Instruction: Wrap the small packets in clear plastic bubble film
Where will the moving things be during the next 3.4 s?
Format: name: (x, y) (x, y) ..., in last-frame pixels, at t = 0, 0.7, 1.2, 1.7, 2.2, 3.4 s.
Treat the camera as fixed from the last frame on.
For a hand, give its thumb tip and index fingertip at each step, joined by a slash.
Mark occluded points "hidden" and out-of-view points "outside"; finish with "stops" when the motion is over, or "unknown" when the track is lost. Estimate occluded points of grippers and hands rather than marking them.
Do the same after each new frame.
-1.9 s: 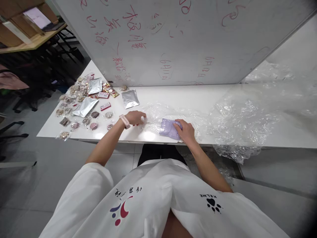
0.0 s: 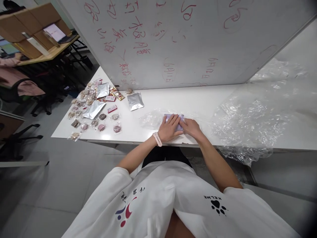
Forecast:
clear plastic film sheet: (171, 121) (171, 122) (164, 120) (162, 121) (171, 119) (172, 119)
left hand: (182, 130)/(182, 117) (179, 132)/(180, 119) (176, 132)/(179, 124) (161, 137)/(162, 132) (169, 122)/(168, 115) (169, 113)/(164, 115)
right hand: (178, 120)/(183, 127) (198, 140)/(196, 137) (173, 128)/(169, 120) (174, 128)/(168, 122) (173, 129)/(168, 126) (173, 113)/(178, 115)

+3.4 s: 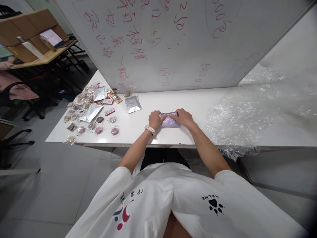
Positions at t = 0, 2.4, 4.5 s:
purple packet: (169, 120) (246, 80) hidden
clear plastic film sheet: (169, 120) (246, 80) hidden
right hand: (170, 115)/(175, 116) (244, 85)/(254, 82) unknown

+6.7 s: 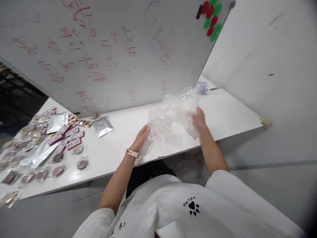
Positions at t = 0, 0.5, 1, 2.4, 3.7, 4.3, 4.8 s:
clear plastic film sheet: (171, 124) (156, 130) (138, 138) (144, 157) (145, 145) stops
small silver foil pouch: (103, 126) (103, 126) (103, 126) (103, 126) (103, 127) (48, 146) (44, 145)
long silver foil pouch: (39, 153) (39, 153) (39, 153) (39, 153) (39, 153) (39, 153) (47, 148)
left hand: (150, 128)/(150, 124) (140, 149)/(135, 137) (101, 139)/(99, 140) (114, 142)/(119, 142) (102, 131)/(93, 129) (37, 148)/(36, 151) (25, 148)/(27, 149)

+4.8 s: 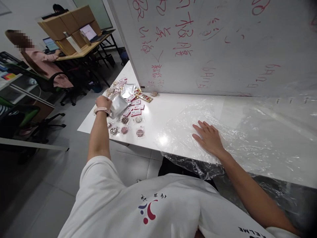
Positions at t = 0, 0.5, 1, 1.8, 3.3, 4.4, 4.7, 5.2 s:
clear plastic film sheet: (196, 139) (196, 139) (196, 139) (206, 137) (199, 126) (185, 128) (186, 129) (189, 128)
small silver foil pouch: (118, 104) (202, 148) (202, 150) (202, 149) (197, 128) (189, 135) stops
long silver foil pouch: (118, 108) (202, 151) (202, 150) (202, 149) (197, 128) (189, 135) stops
left hand: (109, 102)/(109, 103) (197, 134)/(191, 137) (178, 163)/(192, 159) (192, 137)/(191, 136) (205, 140)/(206, 128) (188, 149)/(187, 142) (164, 133)/(169, 131) (186, 144)/(192, 132)
right hand: (194, 135)/(193, 126) (200, 132)/(194, 124) (216, 176)/(213, 160) (208, 144)/(211, 149) (213, 128)/(215, 125) (195, 141)/(188, 132) (190, 146)/(186, 135) (199, 145)/(190, 136)

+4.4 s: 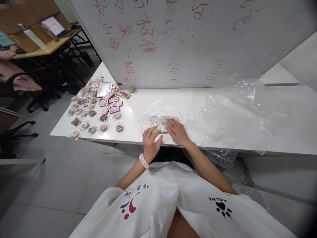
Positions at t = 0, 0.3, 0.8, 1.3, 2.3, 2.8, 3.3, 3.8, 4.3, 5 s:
clear plastic film sheet: (161, 119) (162, 121) (166, 120) (165, 116) (192, 105) outside (278, 84) stops
small silver foil pouch: (164, 124) (164, 125) (166, 124) (165, 117) (192, 105) outside (278, 84) stops
long silver foil pouch: (164, 124) (164, 125) (166, 124) (165, 117) (192, 105) outside (278, 84) stops
clear plastic film sheet: (218, 126) (218, 126) (218, 126) (218, 126) (218, 126) (218, 126) (218, 126) (207, 125) (165, 132) (153, 135)
left hand: (162, 136)/(160, 130) (140, 125)/(145, 123) (162, 132)/(165, 121) (161, 119)/(159, 119) (173, 103)/(173, 98) (160, 126)/(159, 121) (161, 125)/(161, 121) (173, 133)/(174, 127) (152, 119)/(157, 121) (137, 116)/(150, 112)
right hand: (168, 128)/(163, 122) (164, 133)/(161, 125) (172, 132)/(165, 125) (172, 119)/(168, 116) (205, 100)/(203, 99) outside (272, 81)/(265, 76) (213, 132)/(205, 123) (186, 121)/(178, 110) (165, 117)/(157, 116)

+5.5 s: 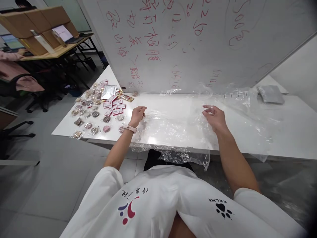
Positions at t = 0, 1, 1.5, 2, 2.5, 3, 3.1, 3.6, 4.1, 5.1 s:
clear plastic film sheet: (172, 129) (171, 122) (171, 122) (171, 122) (171, 122) (181, 122) (180, 120) (174, 120) (173, 120) (167, 120)
round purple snack in clear wrapper: (122, 129) (121, 123) (142, 126) (166, 129) (168, 130) (168, 130) (168, 130) (167, 128) (166, 130) (162, 122)
left hand: (145, 107)/(146, 107) (123, 122)/(120, 117) (124, 119)/(123, 113) (171, 136)/(173, 125) (149, 150)/(148, 149) (147, 124)/(159, 126) (152, 122)/(160, 120) (164, 130)/(162, 129) (164, 136)/(163, 127) (158, 133)/(160, 131)

